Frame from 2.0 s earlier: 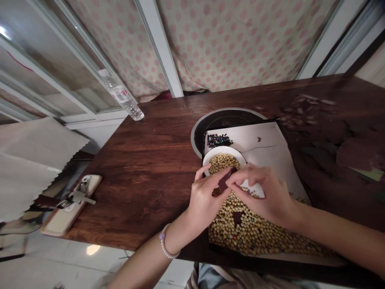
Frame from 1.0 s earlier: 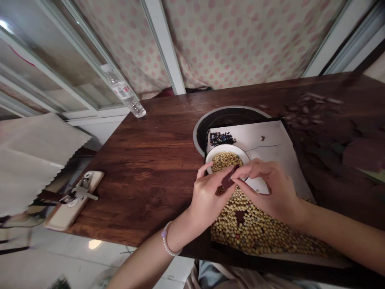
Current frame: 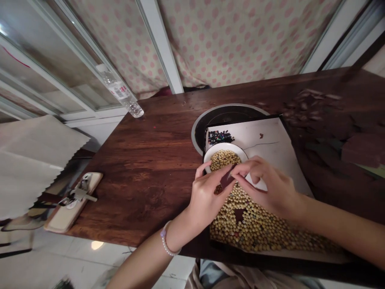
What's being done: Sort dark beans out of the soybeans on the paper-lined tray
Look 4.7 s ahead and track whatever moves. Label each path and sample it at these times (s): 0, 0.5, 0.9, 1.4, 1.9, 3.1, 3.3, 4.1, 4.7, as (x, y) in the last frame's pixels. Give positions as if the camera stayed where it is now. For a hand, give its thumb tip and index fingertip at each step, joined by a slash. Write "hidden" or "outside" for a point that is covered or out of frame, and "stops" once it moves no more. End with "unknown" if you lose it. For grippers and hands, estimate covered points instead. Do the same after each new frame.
right hand: (241, 183)/(252, 193) (239, 185)/(251, 195) (240, 185)/(250, 195) (239, 178)/(250, 182) (239, 184)/(249, 191) (238, 186)/(251, 195) (237, 181)/(252, 189) (241, 171)/(256, 181) (238, 178)/(248, 180)

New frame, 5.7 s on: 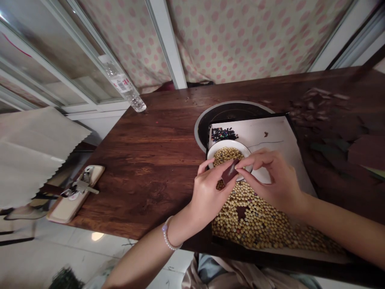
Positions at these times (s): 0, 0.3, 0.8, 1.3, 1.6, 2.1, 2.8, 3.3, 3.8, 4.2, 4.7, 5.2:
single pale soybean: (236, 168) (236, 171) (235, 172) (235, 173) (234, 172) (234, 174) (235, 171) (233, 176) (234, 173) (234, 175) (237, 168) (236, 169)
right hand: (243, 172)/(252, 172) (241, 174)/(252, 168) (241, 174)/(250, 169) (240, 175)/(251, 168) (240, 175)/(249, 169) (241, 176)/(254, 182) (242, 173)/(252, 168) (242, 177)/(253, 178) (242, 176)/(252, 179) (241, 177)/(249, 179) (244, 170)/(249, 172) (244, 173)/(246, 174)

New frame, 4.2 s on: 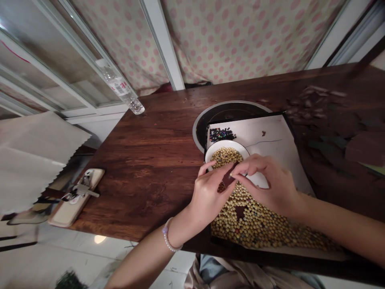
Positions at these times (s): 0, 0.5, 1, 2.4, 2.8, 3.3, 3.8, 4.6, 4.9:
right hand: (239, 177)/(246, 179) (241, 170)/(246, 172) (241, 173)/(243, 174) (240, 176)/(244, 175) (240, 176)/(244, 174) (240, 178)/(244, 176) (239, 176)/(248, 176) (241, 173)/(247, 177) (239, 172)/(247, 167)

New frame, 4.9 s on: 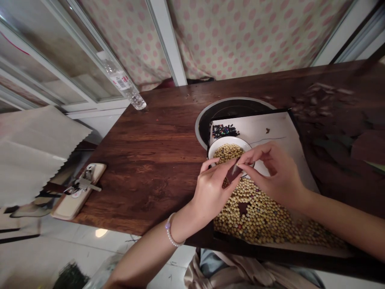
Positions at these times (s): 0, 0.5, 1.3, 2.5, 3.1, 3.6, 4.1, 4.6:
single pale soybean: (238, 165) (238, 163) (239, 164) (238, 169) (236, 166) (237, 167) (238, 168) (236, 173)
right hand: (243, 168)/(252, 163) (244, 167)/(253, 163) (244, 167)/(254, 160) (243, 171)/(255, 165) (243, 172)/(257, 168) (243, 172)/(256, 165) (244, 172)/(257, 166) (243, 174)/(255, 171)

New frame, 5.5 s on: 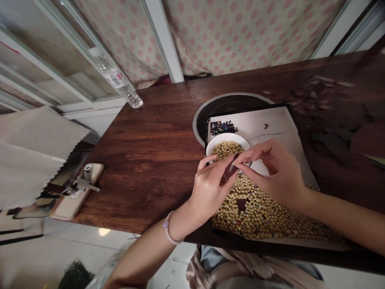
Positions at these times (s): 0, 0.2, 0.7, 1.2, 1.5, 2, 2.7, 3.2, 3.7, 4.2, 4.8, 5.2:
right hand: (240, 168)/(254, 163) (240, 168)/(253, 164) (241, 171)/(254, 169) (241, 171)/(250, 167) (240, 169)/(252, 164) (243, 173)/(249, 170) (243, 172)/(248, 170) (244, 173)/(247, 170) (242, 173)/(249, 168) (241, 169)/(253, 163) (246, 172)/(245, 173) (247, 172)/(247, 178)

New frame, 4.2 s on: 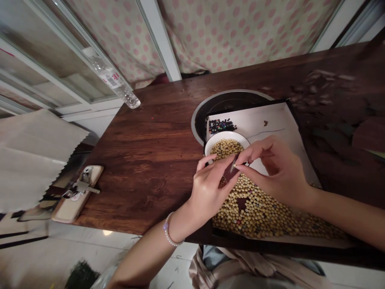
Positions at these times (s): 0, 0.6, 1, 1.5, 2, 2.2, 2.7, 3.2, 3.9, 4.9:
small dark brown sandpaper piece: (231, 168) (232, 168) (232, 168) (231, 166) (231, 169) (231, 169) (231, 168) (232, 167) (232, 168) (216, 153)
single pale soybean: (235, 165) (235, 163) (235, 167) (234, 166) (234, 165) (235, 166) (235, 163) (235, 168) (237, 159) (241, 153)
left hand: (238, 174)/(240, 160) (238, 174)/(241, 159) (238, 173)/(240, 160) (236, 172)/(239, 158) (237, 173)/(241, 160) (237, 174)/(240, 160) (238, 173)/(240, 158) (237, 173)/(241, 158) (239, 172)/(240, 157) (225, 158)/(217, 143)
right hand: (241, 168)/(253, 162) (246, 171)/(244, 173) (247, 171)/(247, 177) (244, 169)/(250, 169) (244, 168)/(251, 170) (244, 169)/(251, 167) (243, 167)/(250, 164) (244, 170)/(251, 175) (244, 162)/(251, 159) (246, 155)/(257, 150)

